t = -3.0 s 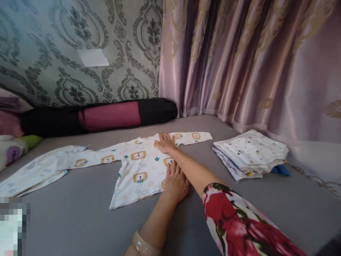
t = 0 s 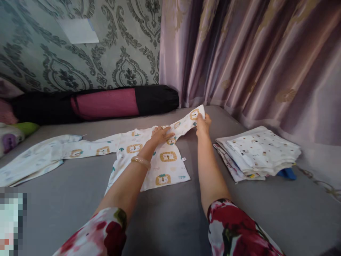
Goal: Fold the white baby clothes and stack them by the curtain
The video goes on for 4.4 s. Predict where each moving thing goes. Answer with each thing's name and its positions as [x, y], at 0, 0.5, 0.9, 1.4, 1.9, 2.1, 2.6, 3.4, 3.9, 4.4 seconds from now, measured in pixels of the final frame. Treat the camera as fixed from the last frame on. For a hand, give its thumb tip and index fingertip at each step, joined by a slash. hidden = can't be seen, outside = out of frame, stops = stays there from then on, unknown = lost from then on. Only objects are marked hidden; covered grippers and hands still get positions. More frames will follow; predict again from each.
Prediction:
left hand: [174, 134]/[170, 128] [178, 139]/[171, 126] [170, 134]/[165, 127] [136, 134]/[131, 133] unknown
right hand: [199, 114]/[198, 112] [191, 113]/[191, 111] [179, 116]/[178, 114] [157, 125]/[156, 125] [178, 124]/[174, 123] [172, 127]/[170, 124] [152, 135]/[156, 127] [158, 133]/[164, 127] unknown

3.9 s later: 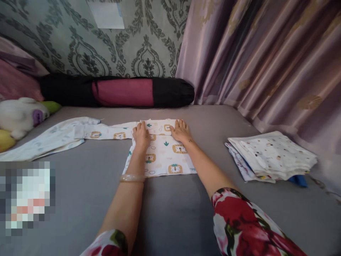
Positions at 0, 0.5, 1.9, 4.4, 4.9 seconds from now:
left hand: [147, 131]/[145, 122] [154, 130]/[153, 124] [151, 126]/[147, 123] [97, 132]/[89, 131] [90, 126]/[86, 130]

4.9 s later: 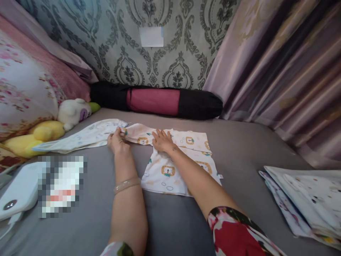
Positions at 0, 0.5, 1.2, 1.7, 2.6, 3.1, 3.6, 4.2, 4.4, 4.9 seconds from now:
left hand: [120, 129]/[116, 132] [133, 118]/[128, 117] [183, 130]/[184, 131] [194, 146]/[196, 134] [159, 147]/[156, 144] [158, 145]/[155, 145] unknown
right hand: [153, 139]/[153, 132] [147, 138]/[151, 131] [198, 136]/[191, 136] [195, 130]/[193, 134] [198, 138]/[198, 138] [199, 142]/[197, 137] [201, 143]/[199, 136] [202, 142]/[201, 134] [202, 142]/[201, 135] [200, 141]/[197, 133]

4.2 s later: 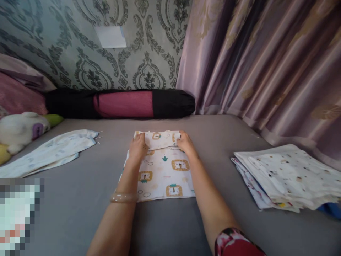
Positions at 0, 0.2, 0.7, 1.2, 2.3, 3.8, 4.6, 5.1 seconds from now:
left hand: [142, 143]/[145, 135] [144, 142]/[143, 135] [151, 139]/[146, 134] [155, 141]/[151, 135] [151, 140]/[147, 137] [134, 143]/[130, 148] [128, 154]/[126, 153] [129, 158]/[123, 156]
right hand: [179, 140]/[178, 132] [180, 140]/[178, 133] [176, 139]/[174, 131] [158, 144]/[157, 137] [168, 139]/[171, 133] [189, 142]/[188, 143] [186, 149]/[188, 145] [190, 156]/[191, 151]

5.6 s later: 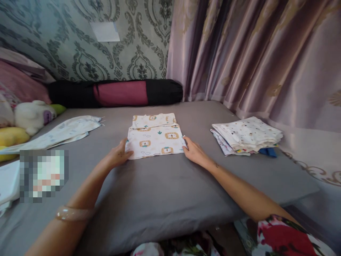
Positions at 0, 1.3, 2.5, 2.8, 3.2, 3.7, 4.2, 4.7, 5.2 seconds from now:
white baby shirt with lion print: [155, 136] [155, 124] stops
left hand: [131, 151]/[127, 140] [131, 121]/[132, 122] [133, 118]/[132, 121] [134, 116]/[129, 116] [152, 119]/[150, 116] [152, 121]/[149, 116] [144, 120]/[138, 118] [140, 121]/[135, 118] [145, 120]/[140, 118]
right hand: [184, 147]/[182, 139] [177, 117]/[177, 117] [175, 114]/[177, 116] [175, 112]/[176, 113] [153, 120]/[151, 116] [154, 121]/[153, 117] [163, 118]/[166, 114] [167, 117]/[171, 114] [163, 118]/[165, 115]

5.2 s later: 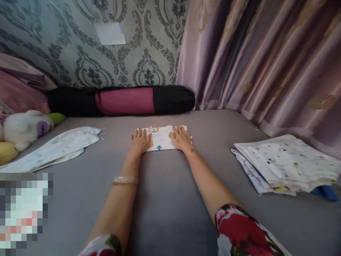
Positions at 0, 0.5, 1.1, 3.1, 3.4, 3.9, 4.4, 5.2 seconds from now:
left hand: [150, 135]/[145, 130] [154, 134]/[149, 128] [156, 135]/[151, 129] [130, 135]/[131, 128] [129, 135]/[131, 128] [128, 135]/[129, 129] [125, 135]/[125, 129] [134, 134]/[135, 128]
right hand: [171, 133]/[173, 127] [168, 133]/[169, 126] [167, 134]/[168, 128] [147, 136]/[149, 129] [143, 135]/[145, 128] [138, 136]/[141, 129] [130, 141]/[133, 134] unknown

